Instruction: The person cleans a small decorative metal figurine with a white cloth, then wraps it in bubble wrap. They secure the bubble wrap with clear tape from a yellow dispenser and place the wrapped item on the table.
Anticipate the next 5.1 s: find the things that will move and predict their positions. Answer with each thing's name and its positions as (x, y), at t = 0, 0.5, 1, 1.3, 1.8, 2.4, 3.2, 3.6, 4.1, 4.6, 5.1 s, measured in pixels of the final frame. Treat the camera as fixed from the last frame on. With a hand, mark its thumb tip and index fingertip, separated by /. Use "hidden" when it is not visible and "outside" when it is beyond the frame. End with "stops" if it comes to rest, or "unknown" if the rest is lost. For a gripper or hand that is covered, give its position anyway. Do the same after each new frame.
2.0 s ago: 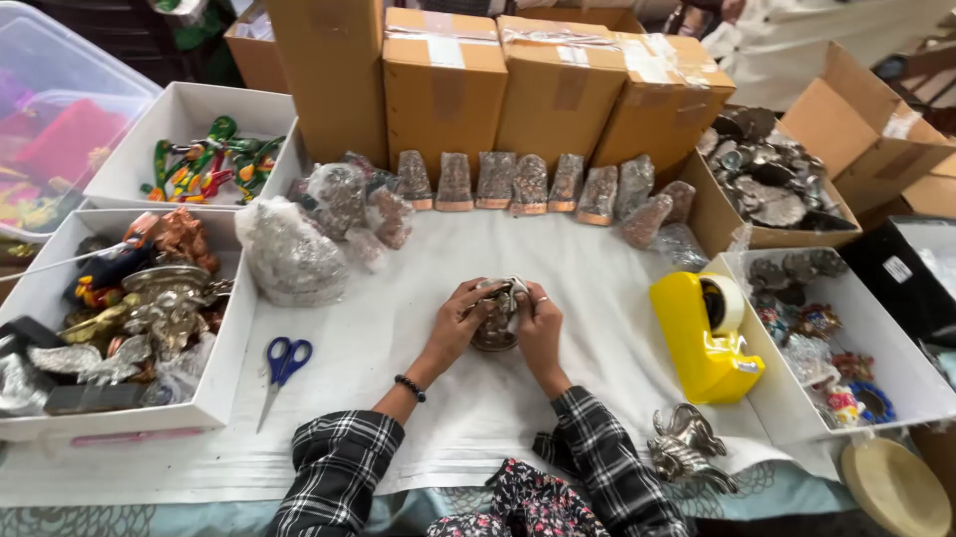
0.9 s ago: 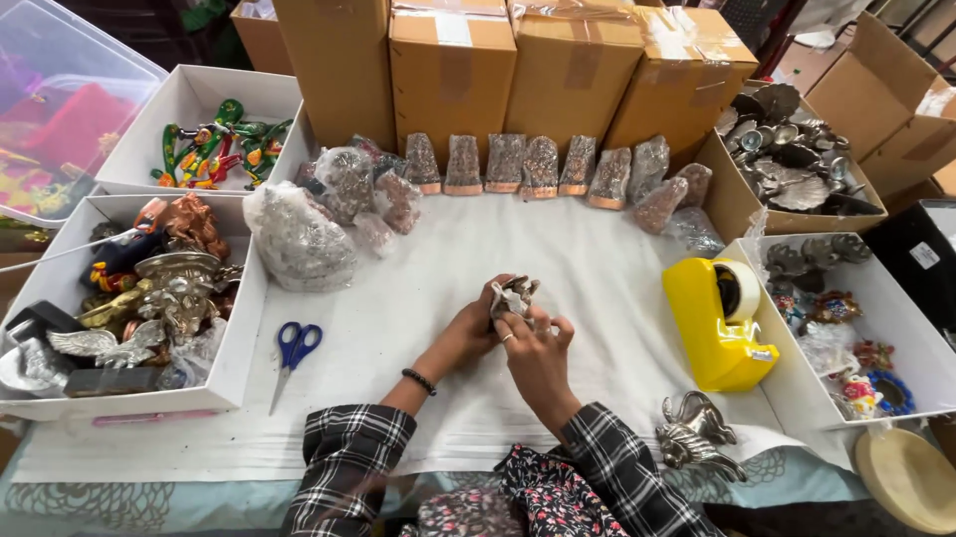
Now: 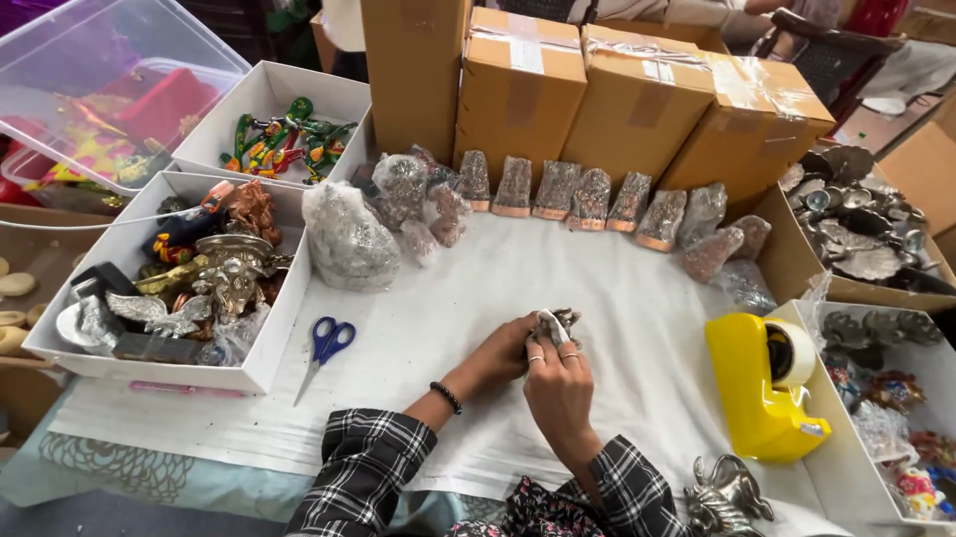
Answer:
small bronze metal figurine: (556, 325) (545, 328) (544, 340) (549, 333) (550, 334) (556, 331) (539, 336) (548, 332) (551, 335) (542, 332) (539, 328)
small white cloth: (550, 327) (551, 356) (550, 358) (525, 377) (541, 354) (540, 356) (560, 306) (583, 330) (588, 339) (568, 306) (563, 318)
left hand: (549, 350)/(568, 315) (548, 364)/(559, 302) (536, 319)/(547, 316) (532, 322)/(540, 318) (520, 313)/(540, 315) (537, 316)/(542, 315) (547, 364)/(547, 312) (553, 365)/(551, 298) (557, 360)/(558, 306) (555, 354)/(556, 301) (556, 354)/(551, 297)
right hand: (543, 356)/(536, 337) (558, 343)/(561, 330) (558, 341)/(563, 335) (526, 366)/(530, 354) (548, 355)/(551, 345) (541, 359)/(541, 349) (562, 338)/(559, 320) (591, 334)/(583, 302) (595, 342)/(607, 294) (549, 344)/(560, 302) (558, 341)/(592, 298)

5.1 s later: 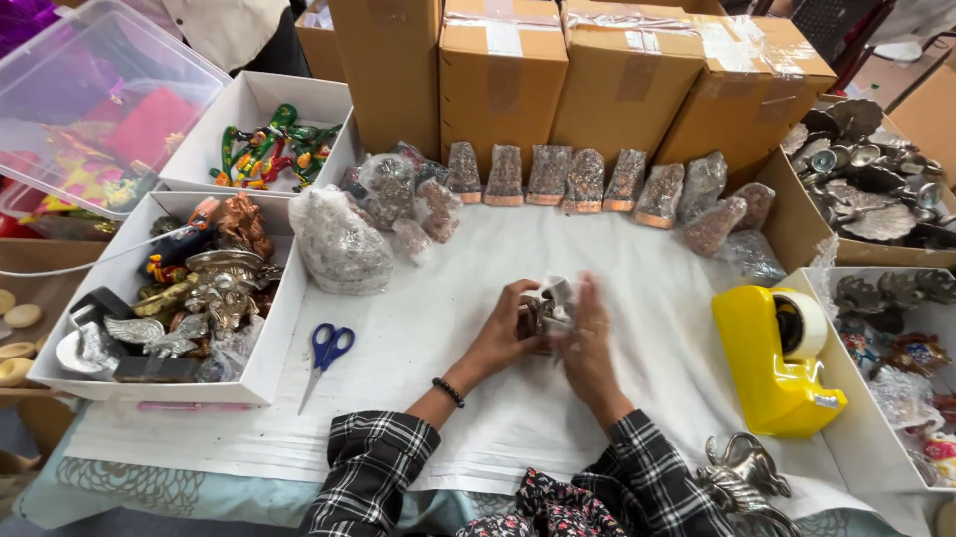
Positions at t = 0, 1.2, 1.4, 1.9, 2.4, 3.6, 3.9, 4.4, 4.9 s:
small white cloth: (557, 306) (560, 299) (561, 321) (566, 340) (583, 340) (570, 374) (574, 374) (567, 308) (537, 263)
right hand: (554, 329)/(584, 283) (572, 307)/(568, 283) (578, 318)/(558, 329) (571, 342)/(567, 327) (588, 321)/(608, 270) (586, 337)/(568, 304) (592, 339)/(574, 323) (561, 312)/(564, 314) (533, 241)/(548, 250)

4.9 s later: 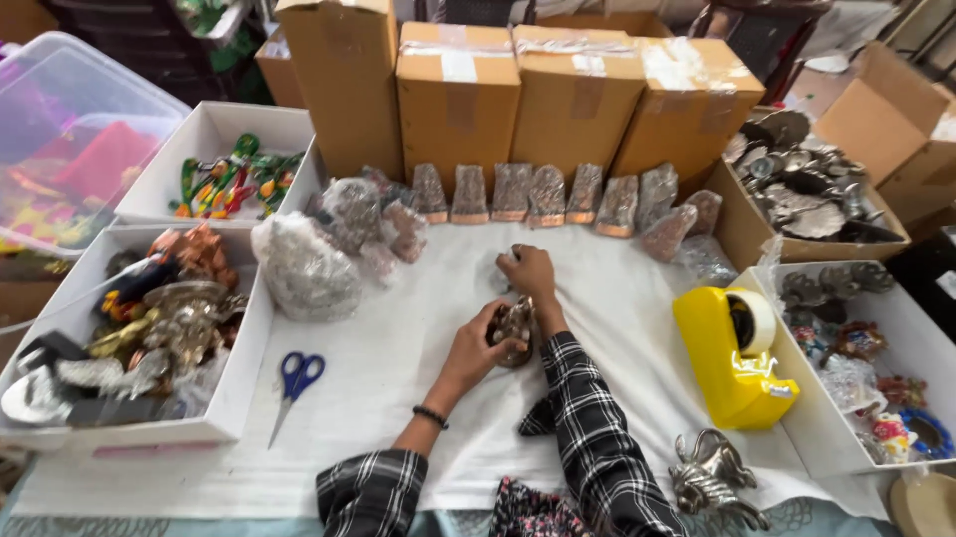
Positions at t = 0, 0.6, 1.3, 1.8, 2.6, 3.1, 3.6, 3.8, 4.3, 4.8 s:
small white cloth: (506, 274) (531, 301) (545, 336) (531, 370) (543, 322) (546, 315) (558, 339) (576, 350) stops
left hand: (530, 341)/(511, 302) (530, 347)/(510, 302) (527, 356)/(512, 302) (518, 346)/(503, 295) (508, 322)/(510, 300) (524, 341)/(511, 293) stops
right hand: (501, 253)/(517, 261) (550, 317)/(541, 290) (547, 339)/(548, 329) (535, 376)/(541, 371) (546, 332)/(541, 315) (547, 314)/(546, 295) (587, 308)/(557, 289) (607, 304)/(562, 310) (602, 293)/(556, 286) (553, 338)/(560, 309)

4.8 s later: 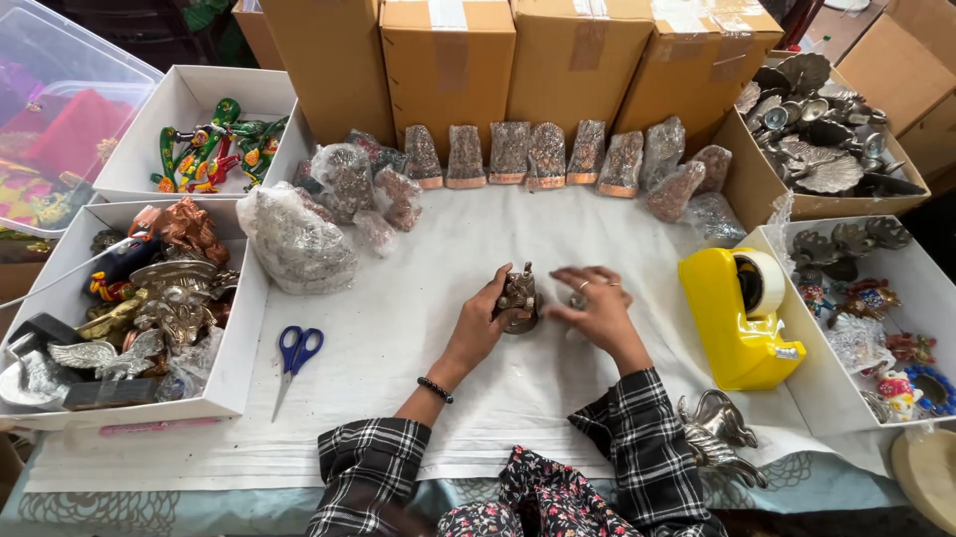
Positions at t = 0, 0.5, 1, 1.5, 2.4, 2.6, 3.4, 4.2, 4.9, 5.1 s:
small white cloth: (575, 310) (589, 336) stops
small round metal piece: hidden (563, 275) (568, 270) (552, 278) (539, 282) (539, 281) (556, 264) (553, 273) (539, 282) (537, 283)
left hand: (528, 313)/(509, 260) (530, 314)/(519, 267) (520, 303)/(507, 265) (521, 296)/(510, 268) (537, 315)/(519, 269) (538, 315)/(516, 273) (548, 266)/(549, 252) (526, 297)/(536, 269) (525, 287)/(529, 264) (523, 286)/(536, 259)
right hand: (552, 305)/(558, 275) (561, 291)/(558, 273) (580, 278)/(568, 267) (559, 285)/(554, 279) (549, 291)/(549, 282) (547, 293)/(547, 282) (568, 277)/(557, 269) (562, 279)/(559, 271) (547, 288)/(551, 280) (545, 291)/(550, 282)

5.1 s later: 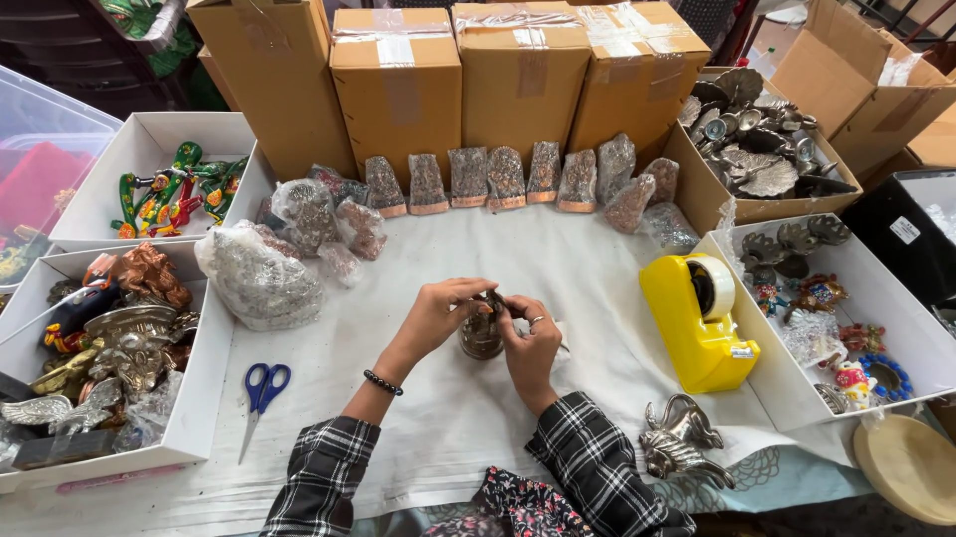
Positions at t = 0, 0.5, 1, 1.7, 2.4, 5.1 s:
right hand: (504, 309)/(508, 300) (497, 317)/(500, 302) (508, 305)/(500, 300) (494, 321)/(489, 286) (501, 304)/(496, 300) (501, 297)/(496, 305)

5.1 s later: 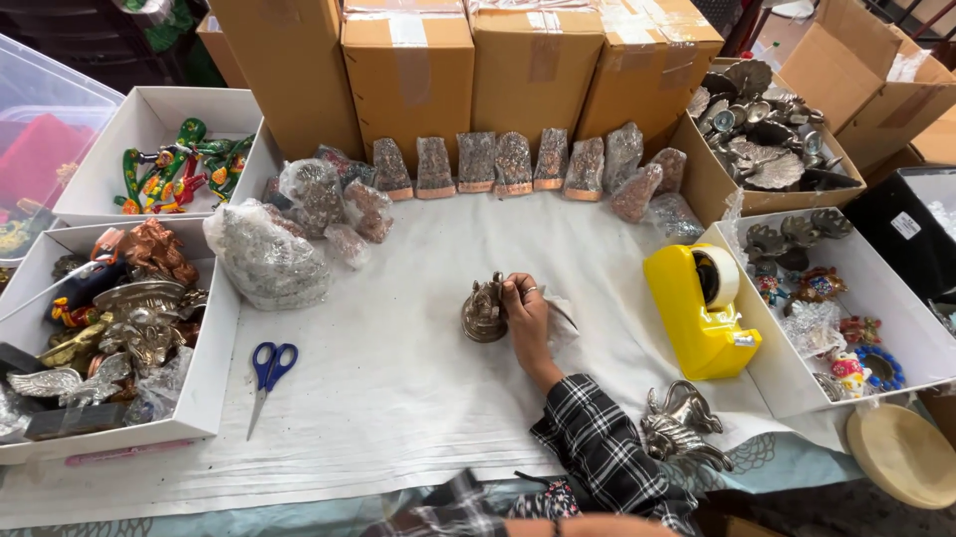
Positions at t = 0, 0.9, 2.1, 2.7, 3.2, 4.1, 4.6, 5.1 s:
right hand: (510, 283)/(505, 290) (513, 282)/(530, 266) (530, 291)/(538, 278) (536, 285)/(540, 272) (512, 282)/(526, 260) (509, 282)/(510, 280) (511, 274)/(506, 281) (508, 273)/(501, 281)

